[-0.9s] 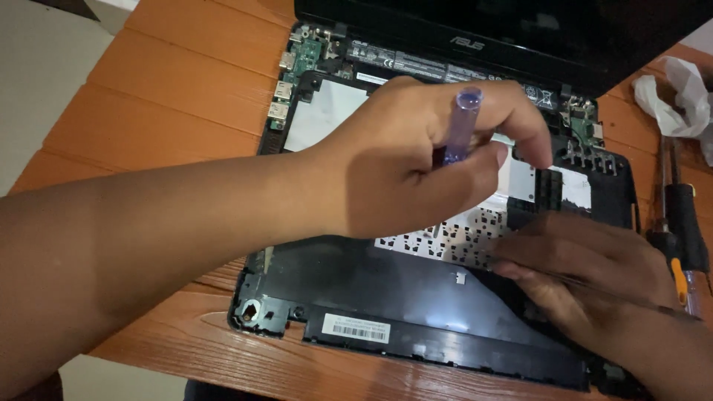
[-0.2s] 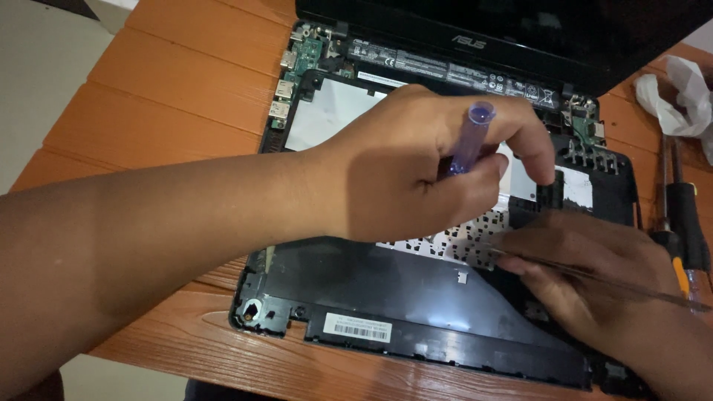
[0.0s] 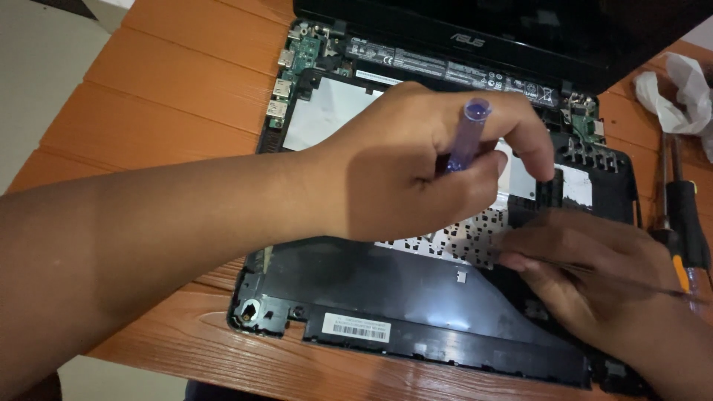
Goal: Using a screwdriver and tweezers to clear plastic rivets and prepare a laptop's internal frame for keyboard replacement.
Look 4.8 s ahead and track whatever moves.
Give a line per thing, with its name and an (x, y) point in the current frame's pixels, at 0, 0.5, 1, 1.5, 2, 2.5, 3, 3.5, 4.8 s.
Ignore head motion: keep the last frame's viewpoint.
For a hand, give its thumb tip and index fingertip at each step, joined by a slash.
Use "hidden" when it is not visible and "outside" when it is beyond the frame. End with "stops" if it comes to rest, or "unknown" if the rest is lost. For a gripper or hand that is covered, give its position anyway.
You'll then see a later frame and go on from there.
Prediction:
screwdriver with clear purple handle: (456, 166) (466, 172) (468, 181) (469, 185) (467, 190) (467, 189) (467, 189) (452, 147) (448, 133)
dark metal tweezers: (590, 273) (594, 277) (595, 277) (596, 268) (588, 262) (596, 255) (591, 251) (632, 192) (621, 205)
left hand: (497, 156)/(538, 177) (525, 169)/(548, 178) (526, 184)/(548, 183) (525, 189)/(550, 186) (514, 191)/(547, 192) (513, 191)/(548, 196) (514, 186)/(542, 198) (516, 126)/(543, 155) (501, 99)/(526, 137)
right hand: (506, 262)/(502, 247) (504, 265)/(503, 247) (505, 266)/(501, 248) (511, 263)/(507, 247) (510, 259)/(502, 249) (515, 250)/(515, 248) (522, 253)/(516, 249) (551, 203)/(543, 232) (545, 220)/(547, 231)

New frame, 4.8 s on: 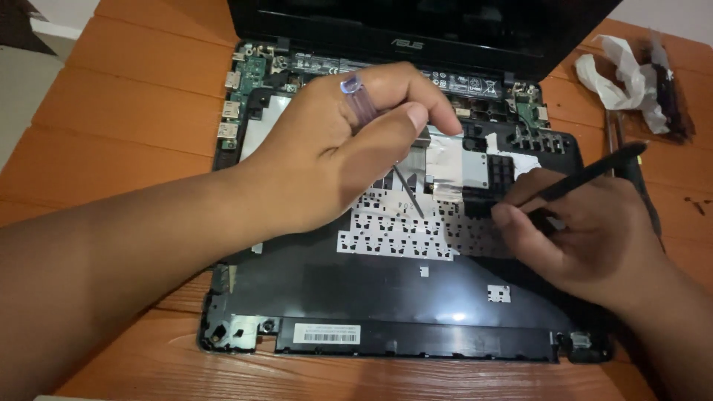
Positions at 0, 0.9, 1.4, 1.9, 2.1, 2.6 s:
dark metal tweezers: (561, 187) (563, 187) (551, 201) (566, 175) (557, 180) (544, 175)
right hand: (498, 209)/(502, 219) (504, 209)/(510, 213) (503, 220)/(505, 228) (516, 208)/(521, 220) (509, 213)/(516, 227) (515, 204)/(518, 223)

